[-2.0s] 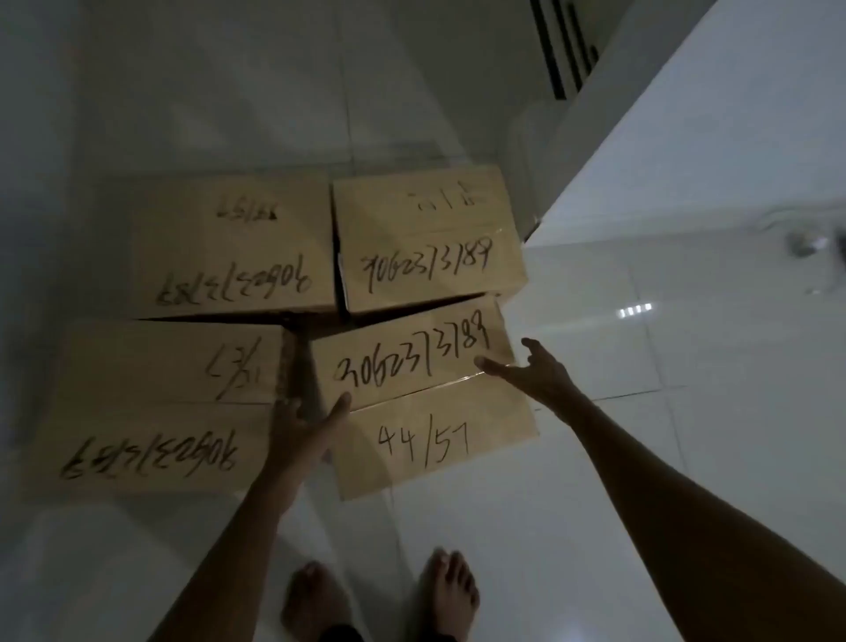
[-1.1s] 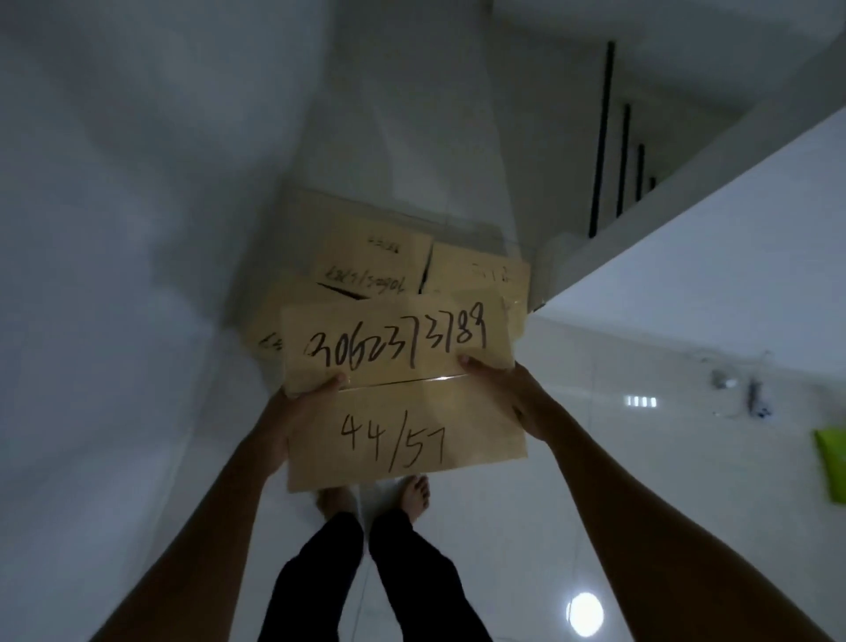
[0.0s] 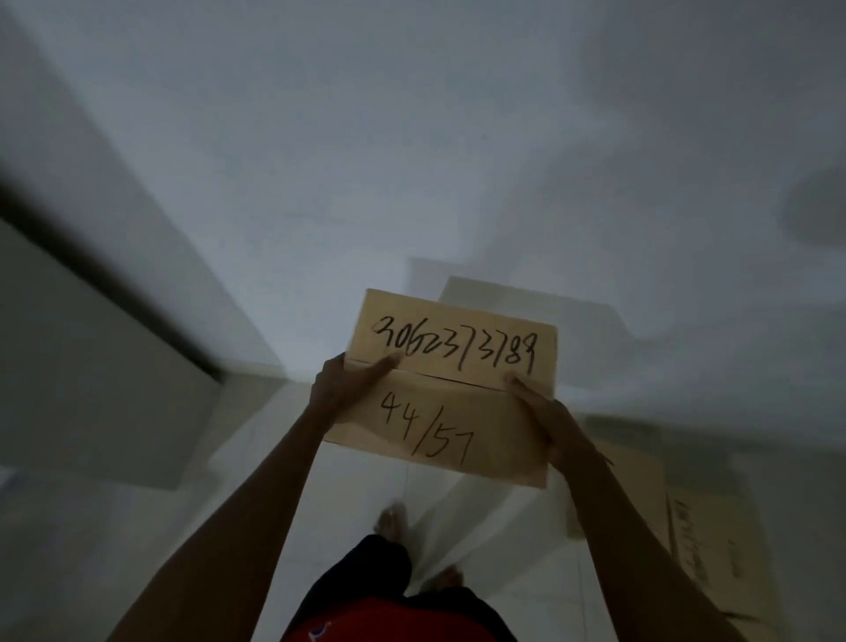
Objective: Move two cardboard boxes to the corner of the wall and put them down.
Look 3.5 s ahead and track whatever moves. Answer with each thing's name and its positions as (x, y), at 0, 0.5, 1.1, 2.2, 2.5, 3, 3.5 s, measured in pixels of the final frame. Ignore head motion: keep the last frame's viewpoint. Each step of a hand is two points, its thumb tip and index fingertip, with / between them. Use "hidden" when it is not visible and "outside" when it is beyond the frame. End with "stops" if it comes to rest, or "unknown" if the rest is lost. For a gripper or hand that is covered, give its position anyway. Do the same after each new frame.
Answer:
cardboard box marked 44/57: (447, 385) (277, 380) (232, 392) (248, 400) (244, 392) stops
left hand: (399, 355)/(378, 361) (190, 347)/(186, 362) (162, 376)/(152, 385) (214, 399)/(197, 395) (216, 403)/(200, 392) (276, 384)/(271, 364) (519, 454)/(508, 423)
right hand: (502, 379)/(505, 388) (307, 364)/(339, 374) (237, 373)/(261, 381) (254, 389)/(273, 392) (262, 386)/(290, 389) (321, 385)/(363, 387) (608, 511)/(642, 538)

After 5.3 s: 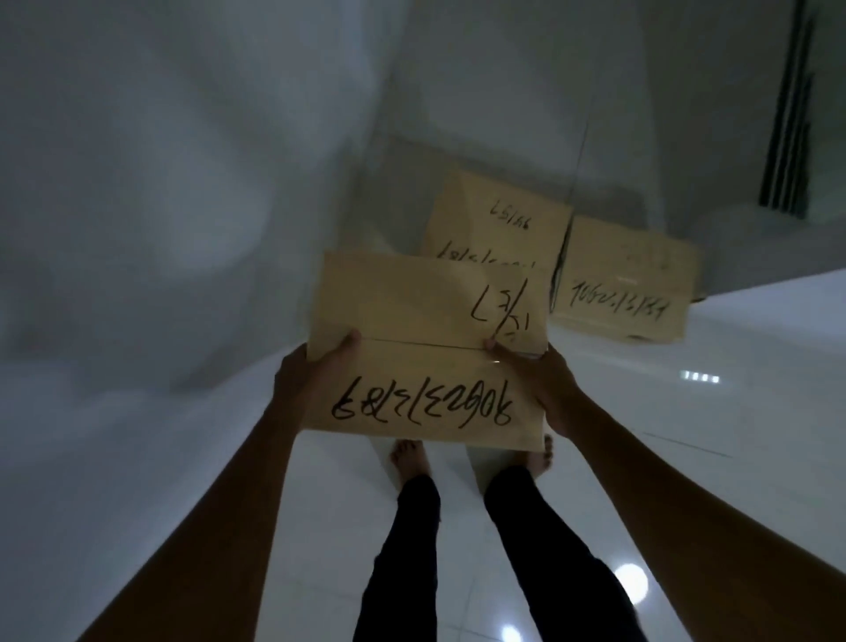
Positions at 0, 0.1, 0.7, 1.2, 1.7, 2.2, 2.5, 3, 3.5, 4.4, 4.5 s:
cardboard box marked 15/57: (428, 348) (431, 352) outside outside outside outside outside outside outside outside outside
left hand: (362, 376)/(354, 374) (329, 359)/(315, 379) outside unknown
right hand: (482, 345)/(500, 339) (499, 352)/(517, 339) outside unknown

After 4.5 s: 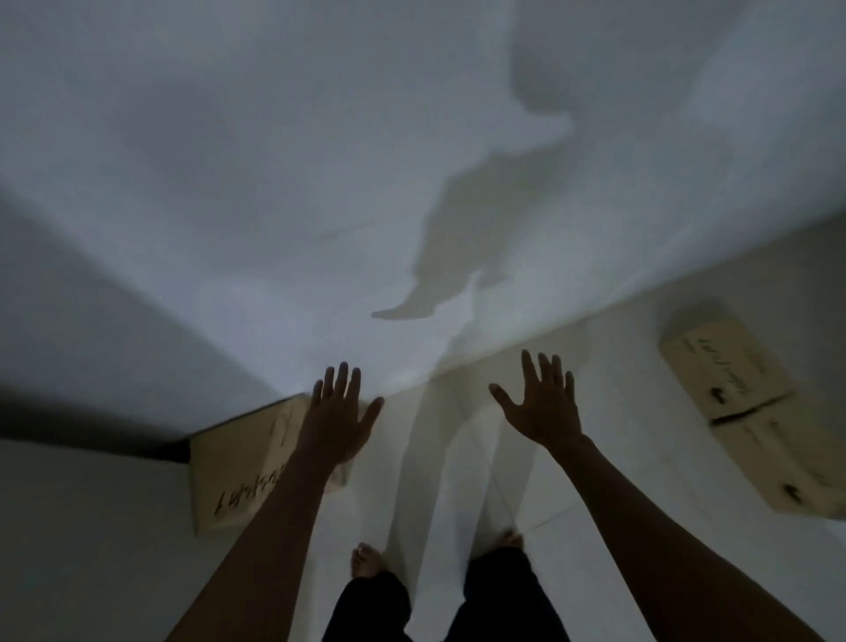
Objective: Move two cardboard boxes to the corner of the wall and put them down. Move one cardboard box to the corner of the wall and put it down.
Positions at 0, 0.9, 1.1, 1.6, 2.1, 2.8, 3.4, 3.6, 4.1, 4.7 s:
cardboard box marked 35/57: (724, 368) (724, 368) (724, 368) (724, 368) (725, 365) (724, 349) (812, 265) (771, 268) (583, 332) (437, 408)
left hand: (379, 398)/(354, 366) (773, 311)/(749, 286) (808, 300)/(783, 280) (797, 311)/(775, 298) (741, 331)/(719, 320) (731, 314)/(705, 308) (814, 237)/(759, 234) (783, 247)/(711, 255) (571, 340)/(520, 353) (403, 427)/(375, 438)
right hand: (492, 382)/(530, 348) outside outside (842, 355)/(843, 378) (763, 373)/(776, 392) (760, 357)/(760, 376) outside outside/(842, 280) (641, 317)/(643, 322) (472, 388)/(485, 387)

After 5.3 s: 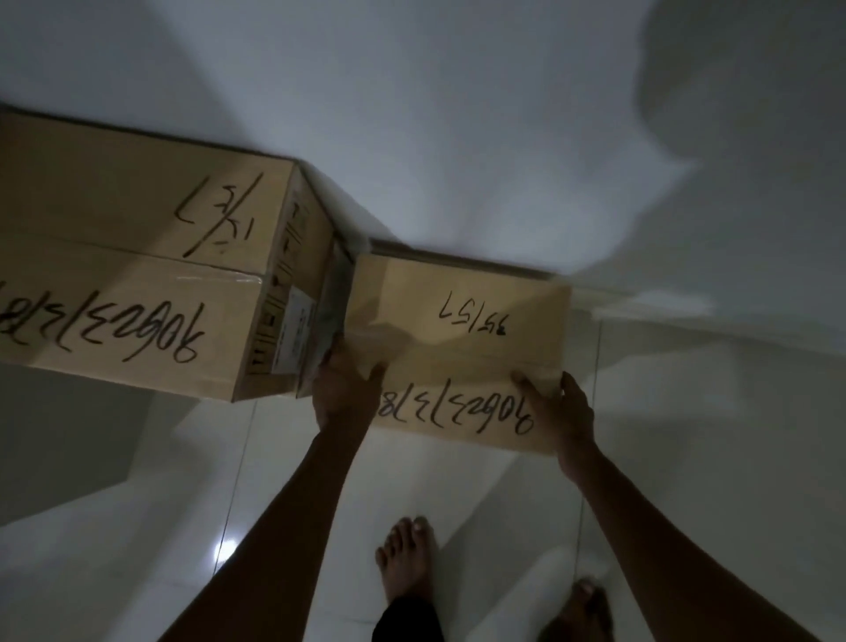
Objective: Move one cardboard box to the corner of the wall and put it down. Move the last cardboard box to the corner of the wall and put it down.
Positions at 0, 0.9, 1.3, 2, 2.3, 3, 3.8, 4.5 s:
cardboard box marked 35/57: (452, 355) (430, 343) (430, 343) (430, 343) (430, 343) (430, 343) (430, 343) hidden
cardboard box marked 21/57: outside outside outside outside outside outside hidden (800, 562)
left hand: (386, 364)/(346, 340) (514, 447)/(469, 353) unknown
right hand: (514, 373)/(538, 374) (759, 465)/(775, 455) unknown

